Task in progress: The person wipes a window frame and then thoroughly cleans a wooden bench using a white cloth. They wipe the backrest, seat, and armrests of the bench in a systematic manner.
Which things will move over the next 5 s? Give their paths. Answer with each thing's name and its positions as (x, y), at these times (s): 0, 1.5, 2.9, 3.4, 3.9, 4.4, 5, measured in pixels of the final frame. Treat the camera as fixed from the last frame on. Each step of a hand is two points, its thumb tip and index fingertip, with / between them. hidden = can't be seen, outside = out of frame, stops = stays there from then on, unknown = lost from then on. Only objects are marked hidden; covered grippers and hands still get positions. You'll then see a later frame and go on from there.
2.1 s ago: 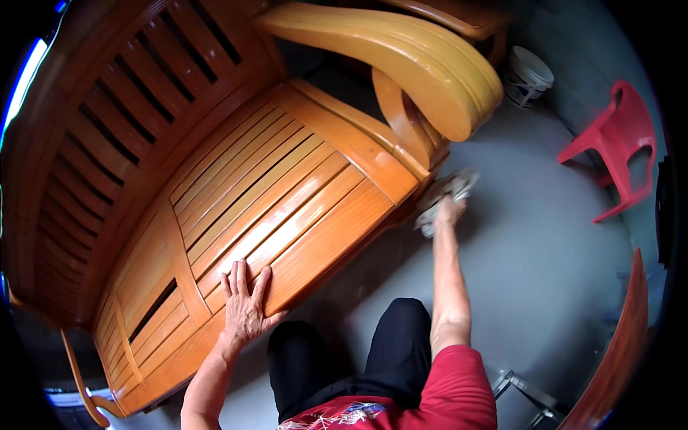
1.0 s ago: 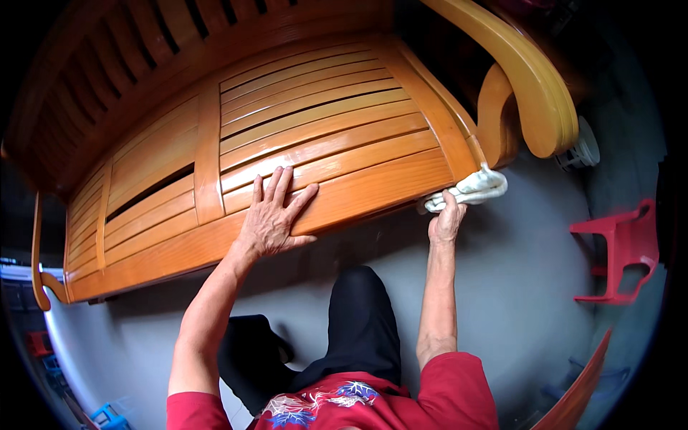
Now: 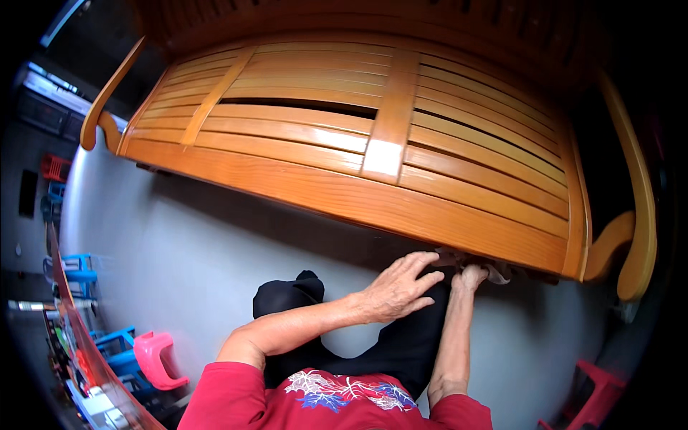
white cloth: (475, 266) (473, 266) (342, 209) (288, 196) (193, 182) (244, 192) (206, 183)
left hand: (430, 303)/(442, 276) (414, 263)/(406, 237) (330, 199)/(331, 193) (276, 184)/(285, 182) (177, 173)/(187, 172) (266, 194)/(248, 184) (195, 185)/(200, 177)
right hand: (473, 250)/(473, 246) (492, 257)/(487, 248) (396, 194)/(393, 172) (404, 198)/(401, 176) (419, 197)/(416, 175) (424, 194)/(424, 172) (397, 188)/(399, 169)

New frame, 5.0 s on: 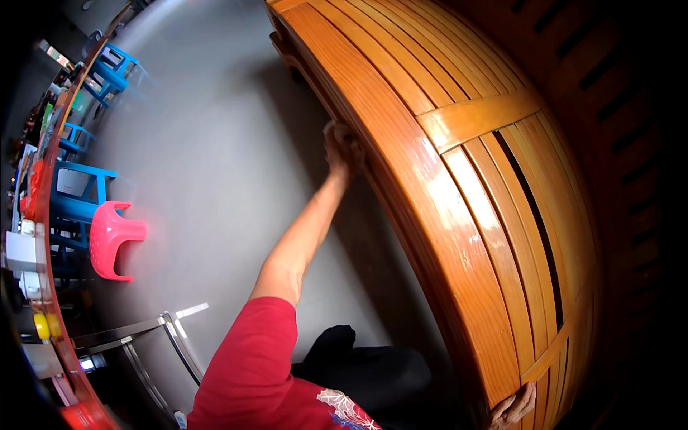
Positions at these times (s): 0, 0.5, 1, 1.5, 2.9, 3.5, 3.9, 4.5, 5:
white cloth: (345, 143) (396, 245) (406, 251) (371, 184) (529, 361) (564, 340) (546, 203) (588, 290) (536, 175)
left hand: (332, 132)/(344, 129) (395, 232)/(408, 239) (411, 234)/(413, 241) (386, 192)/(378, 176) (532, 352)/(560, 333) (469, 270)/(508, 226) (469, 277)/(506, 231) (471, 280)/(501, 234) (471, 273)/(502, 229)
right hand: (519, 393)/(531, 381) (516, 397)/(532, 383) (515, 396)/(530, 384) (512, 395)/(527, 384) (517, 373)/(556, 359) (565, 331)/(569, 332) (534, 194)/(548, 188) (590, 270)/(596, 288) (522, 183)/(530, 160)

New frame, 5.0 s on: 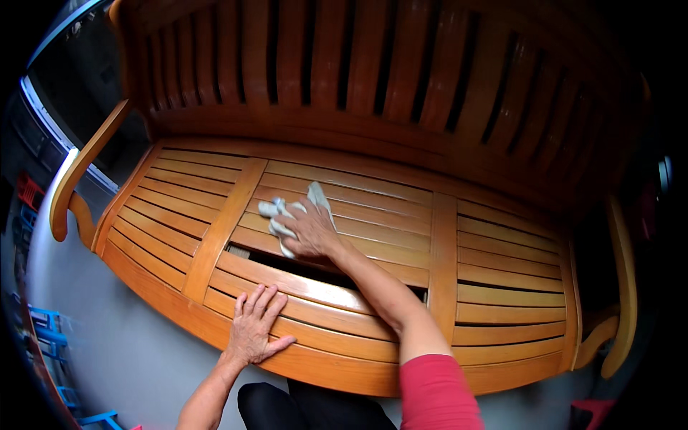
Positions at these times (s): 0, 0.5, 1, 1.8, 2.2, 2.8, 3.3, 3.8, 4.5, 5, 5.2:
white cloth: (299, 215) (517, 231) (385, 131) (423, 102) (465, 107) (454, 116) (500, 74) (487, 133) (399, 38) (342, 119) (364, 28)
right hand: (292, 235)/(285, 211) (512, 222)/(520, 223) (383, 142)/(387, 125) (412, 130)/(411, 97) (466, 113)/(458, 89) (443, 132)/(451, 113) (505, 88)/(511, 61) (487, 140)/(496, 120) (386, 60)/(392, 41) (351, 110)/(343, 84) (357, 42)/(361, 13)

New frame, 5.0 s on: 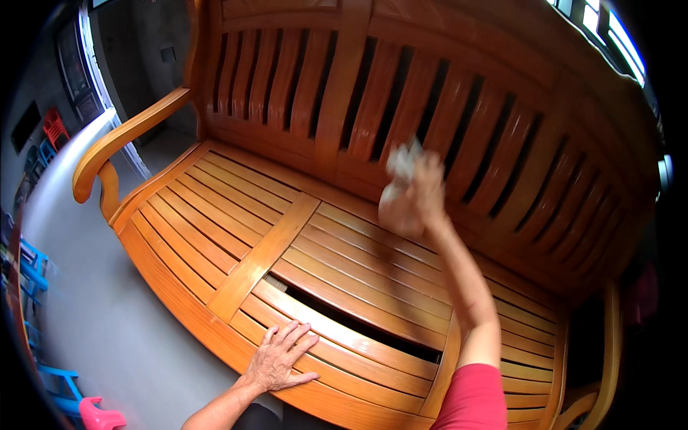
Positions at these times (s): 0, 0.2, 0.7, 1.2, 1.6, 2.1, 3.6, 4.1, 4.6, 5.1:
white cloth: (403, 185) (443, 104) (393, 190) (365, 242) (493, 289) (343, 262) (327, 263) (314, 217) (235, 316) (211, 318)
left hand: (317, 375)/(314, 338) (318, 377)/(316, 340) (319, 375)/(317, 337) (314, 375)/(312, 337) (311, 374)/(308, 335) (315, 373)/(309, 329) (274, 351)/(251, 313) (251, 345)/(219, 308) (226, 337)/(192, 304) (236, 317)/(215, 308)
right hand: (413, 179)/(413, 153) (433, 115)/(444, 88) (373, 193)/(381, 185) (366, 251)/(366, 233) (496, 283)/(506, 271) (336, 274)/(346, 247) (331, 277)/(326, 251) (313, 214)/(307, 198) (230, 324)/(210, 307) (269, 345)/(263, 323)

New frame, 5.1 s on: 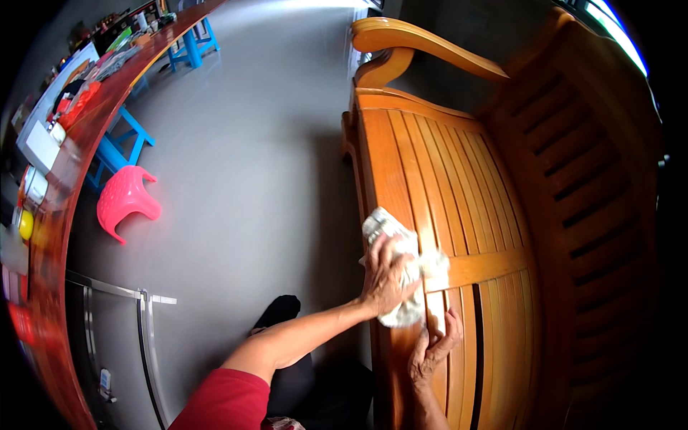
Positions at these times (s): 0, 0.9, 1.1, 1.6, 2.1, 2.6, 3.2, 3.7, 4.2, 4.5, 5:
white cloth: (400, 264) (360, 182) (350, 153) (360, 185) (362, 201) (342, 133) (364, 212) (372, 198) (357, 140) (364, 216) (360, 286)
left hand: (421, 286)/(414, 262) (358, 181)/(352, 172) (356, 147)/(348, 133) (353, 182)/(365, 185) (353, 202)/(367, 208) (351, 132)/(349, 119) (367, 217)/(371, 220) (374, 195)/(377, 189) (362, 135)/(375, 145) (381, 217)/(390, 237) (381, 282)/(382, 291)
right hand: (425, 332)/(446, 315) (417, 332)/(436, 313) (415, 336)/(437, 320) (416, 325)/(438, 313) (419, 332)/(439, 318) (419, 343)/(439, 326) (423, 338)/(436, 322) (430, 337)/(436, 325) (426, 341)/(435, 327) (425, 335)/(436, 318) (424, 324)/(432, 314)

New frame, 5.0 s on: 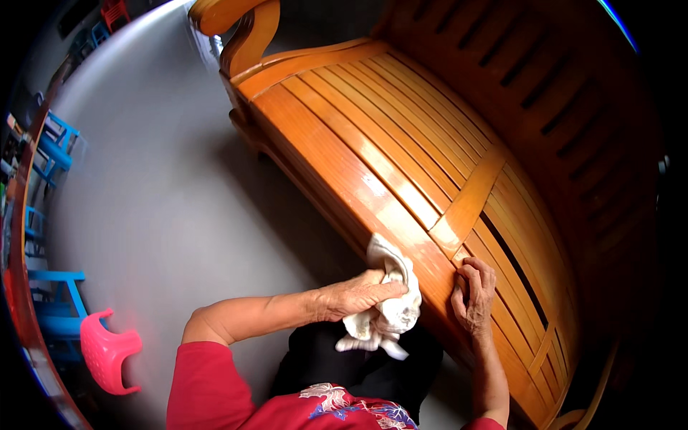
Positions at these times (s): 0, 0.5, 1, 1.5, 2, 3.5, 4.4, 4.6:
white cloth: (385, 299) (438, 234) (474, 199) (400, 138) (510, 207) (502, 201) (345, 113) (388, 151)
left hand: (404, 283)/(408, 286) (401, 186)/(396, 172) (345, 153)/(336, 116) unknown
right hand: (461, 284)/(464, 272) (406, 245)/(429, 209) (472, 201)/(473, 183) (387, 140)/(384, 124) (503, 196)/(507, 194) (492, 190)/(495, 189) (332, 143)/(327, 126) (369, 178)/(368, 152)

